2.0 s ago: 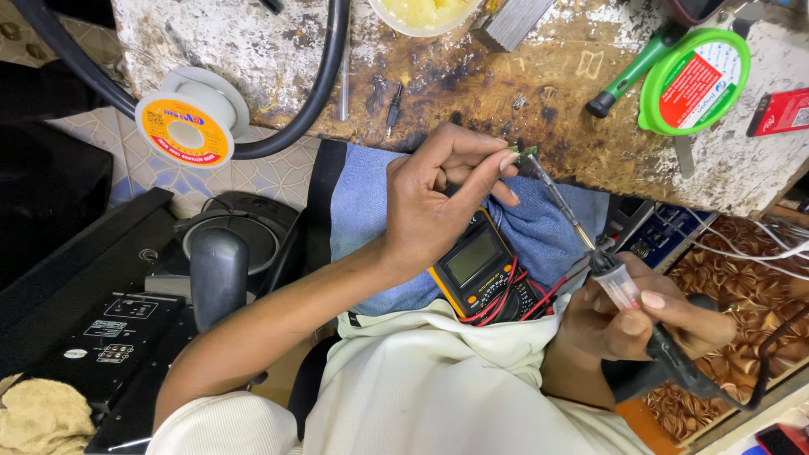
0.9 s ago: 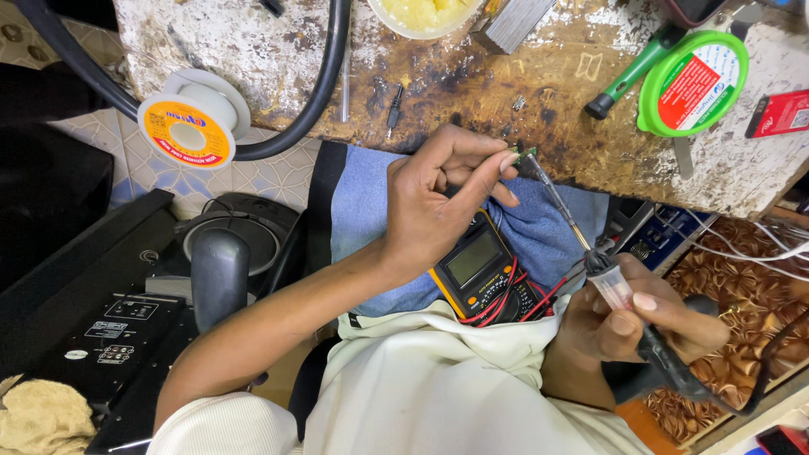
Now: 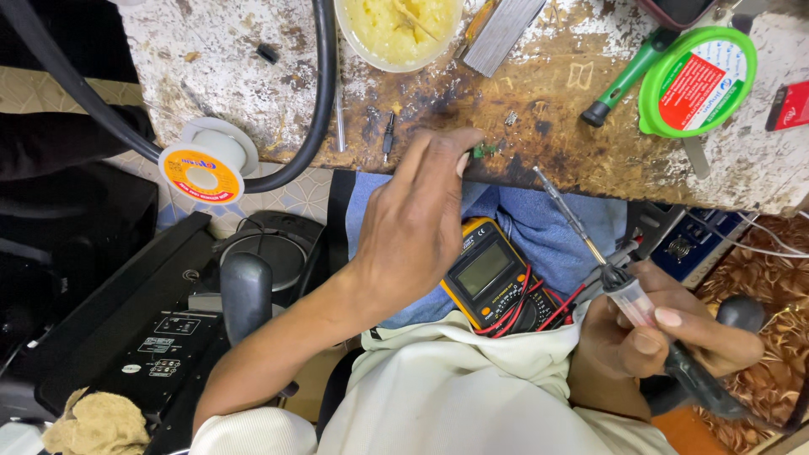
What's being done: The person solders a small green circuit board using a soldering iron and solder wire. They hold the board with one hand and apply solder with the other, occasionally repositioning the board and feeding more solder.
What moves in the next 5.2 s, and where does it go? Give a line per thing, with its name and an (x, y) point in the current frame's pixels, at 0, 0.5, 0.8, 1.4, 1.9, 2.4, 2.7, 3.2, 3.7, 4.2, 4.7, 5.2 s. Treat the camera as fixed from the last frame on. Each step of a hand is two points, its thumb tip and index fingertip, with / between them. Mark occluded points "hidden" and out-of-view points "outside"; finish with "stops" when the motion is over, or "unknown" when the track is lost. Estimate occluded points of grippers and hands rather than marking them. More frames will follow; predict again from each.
soldering iron: (628, 298) (637, 303) (651, 311) (647, 306) (652, 306) (590, 284) (596, 283) (611, 252) (664, 266) (650, 260) (585, 303) (617, 339)
solder spool with orange label: (206, 168) (206, 168) (206, 168) (204, 169) (378, 270) (503, 339) (490, 316) (473, 285) (447, 266) (406, 260) (461, 314) (450, 300)
left hand: (455, 168)/(478, 138) (460, 188)/(463, 155) (240, 340)/(212, 243) (263, 183)/(142, 166) (425, 289)/(404, 235) (520, 374)/(536, 318) (511, 352)/(519, 302) (512, 300)/(500, 269) (463, 235)/(467, 223) (462, 242)/(421, 214) (539, 392)/(517, 338) (514, 358)/(479, 322)
right hand: (655, 332)/(677, 326) (669, 329)/(684, 328) (686, 344)/(699, 328) (673, 336)/(666, 324) (685, 342)/(700, 326) (554, 317)/(571, 308) (574, 315)/(547, 291) (560, 265)/(589, 275) (646, 334)/(669, 305) (642, 288)/(597, 290) (553, 329)/(540, 327) (574, 357)/(584, 362)

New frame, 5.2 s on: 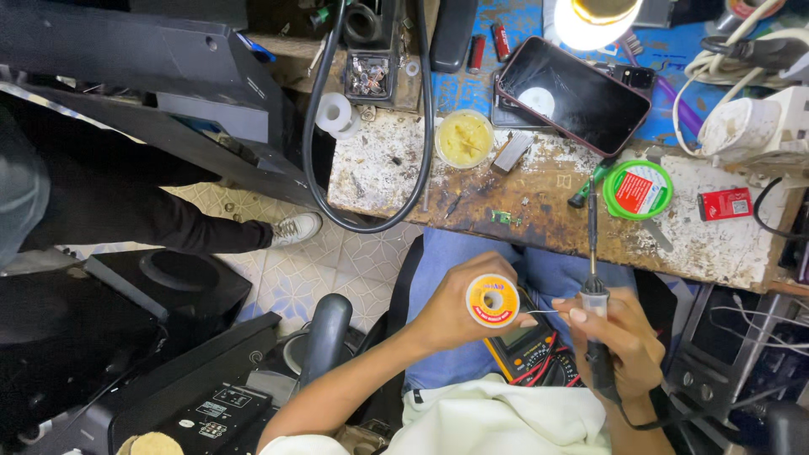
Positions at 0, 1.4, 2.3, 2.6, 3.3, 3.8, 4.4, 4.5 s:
soldering iron: (594, 298) (568, 273) (628, 285) (635, 287) (622, 281) (610, 285) stops
solder spool with orange label: (492, 301) (503, 283) hidden hidden hidden hidden hidden hidden
left hand: (532, 323)/(509, 297) (525, 308)/(530, 268) (506, 238)/(499, 241) stops
right hand: (572, 318)/(576, 314) (552, 286)/(545, 288) (629, 329)/(639, 306) (629, 305)/(668, 306) (625, 290)/(652, 294) (616, 300)/(636, 297) (616, 291)/(631, 288) (618, 292)/(633, 288)

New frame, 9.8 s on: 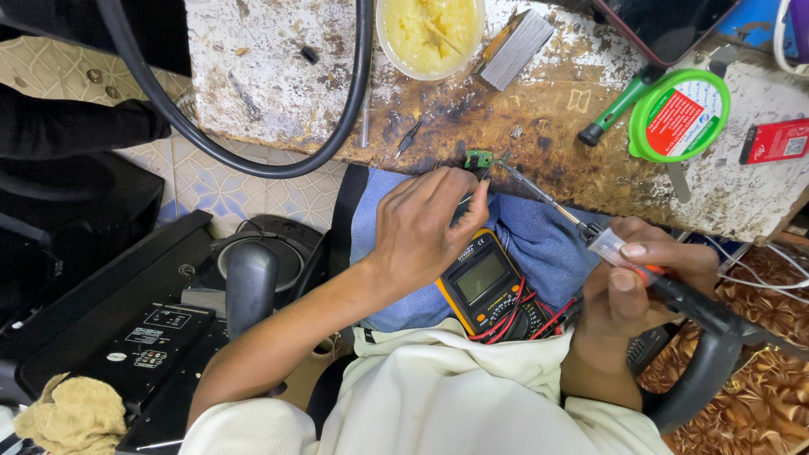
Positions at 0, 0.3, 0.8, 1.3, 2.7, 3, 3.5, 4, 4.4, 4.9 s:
soldering iron: (607, 246) (608, 248) (607, 246) (605, 246) (606, 246) (611, 251) (636, 265) (657, 277) (651, 263) (588, 196)
left hand: (482, 182)/(470, 197) (482, 182)/(470, 198) (481, 181)/(471, 197) (482, 182)/(470, 198) (481, 181)/(469, 197) (481, 182)/(469, 198) (510, 242)/(484, 245) (475, 225)/(478, 208) (426, 143)/(418, 141) (446, 187)/(483, 163)
right hand: (626, 269)/(645, 256) (628, 271)/(649, 260) (628, 271)/(646, 258) (624, 269)/(645, 258) (622, 270)/(644, 256) (629, 274)/(649, 262) (655, 290)/(677, 280) (680, 308)/(697, 294) (671, 294)/(686, 280) (526, 224)/(523, 220)

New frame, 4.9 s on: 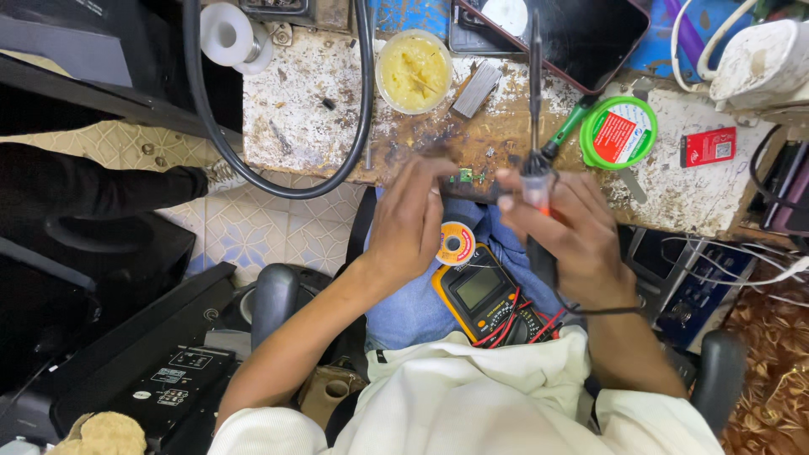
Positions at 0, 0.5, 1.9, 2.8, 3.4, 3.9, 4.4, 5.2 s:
soldering iron: (537, 183) (482, 74) (494, 143) (476, 150) (527, 199) (563, 252) (657, 306) (616, 288)
small green circuit board: (465, 176) (461, 176) (438, 188) (440, 193) (446, 197) stops
solder spool with orange label: (455, 243) (455, 243) (455, 243) (455, 243) (455, 243) (462, 248) (562, 204) (562, 197)
grey metal block: (477, 90) (462, 105) (467, 165) (452, 170) (461, 165) stops
left hand: (431, 187)/(458, 169) (459, 191)/(449, 164) (435, 197)/(427, 179) (434, 201)/(431, 183) (418, 212)/(425, 211) (457, 244)/(437, 248) (554, 198)/(537, 192) (448, 242)/(444, 233)
right hand: (496, 212)/(489, 204) (468, 123)/(455, 93) (465, 188)/(461, 164) (452, 193)/(439, 170) (471, 245)/(492, 215) (508, 283)/(509, 263) (571, 332)/(586, 311) (557, 309)/(557, 293)

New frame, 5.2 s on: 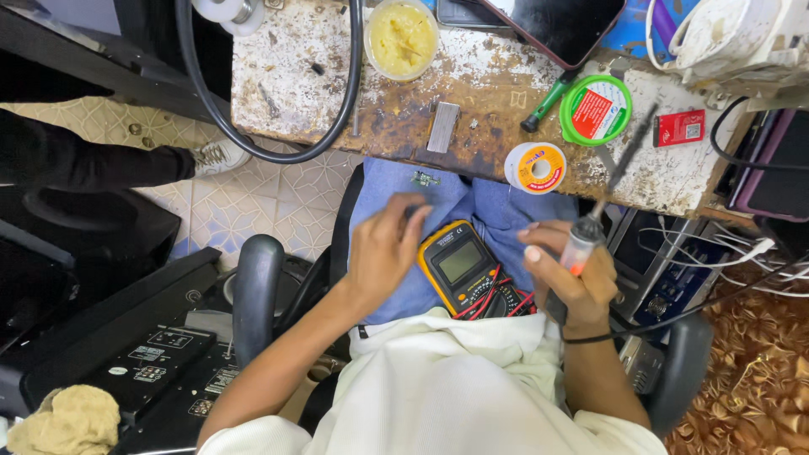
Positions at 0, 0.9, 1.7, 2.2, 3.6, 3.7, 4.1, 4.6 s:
soldering iron: (582, 244) (460, 102) (475, 110) (472, 109) (472, 112) (475, 111) (512, 166) (465, 224)
small green circuit board: (425, 179) (425, 162) (426, 160) (424, 163) (427, 163) stops
left hand: (428, 212)/(425, 203) (414, 170)/(411, 166) (417, 156)/(412, 149) (417, 173)/(415, 162) (421, 171)/(414, 161) (422, 172)/(411, 163) (402, 196)/(415, 176) (402, 212)/(411, 174)
right hand: (526, 265)/(527, 251) (429, 154)/(418, 124) (433, 158)/(429, 130) (430, 158)/(425, 130) (431, 161)/(428, 128) (429, 164)/(429, 130) (458, 207)/(460, 186) (430, 247)/(417, 235)

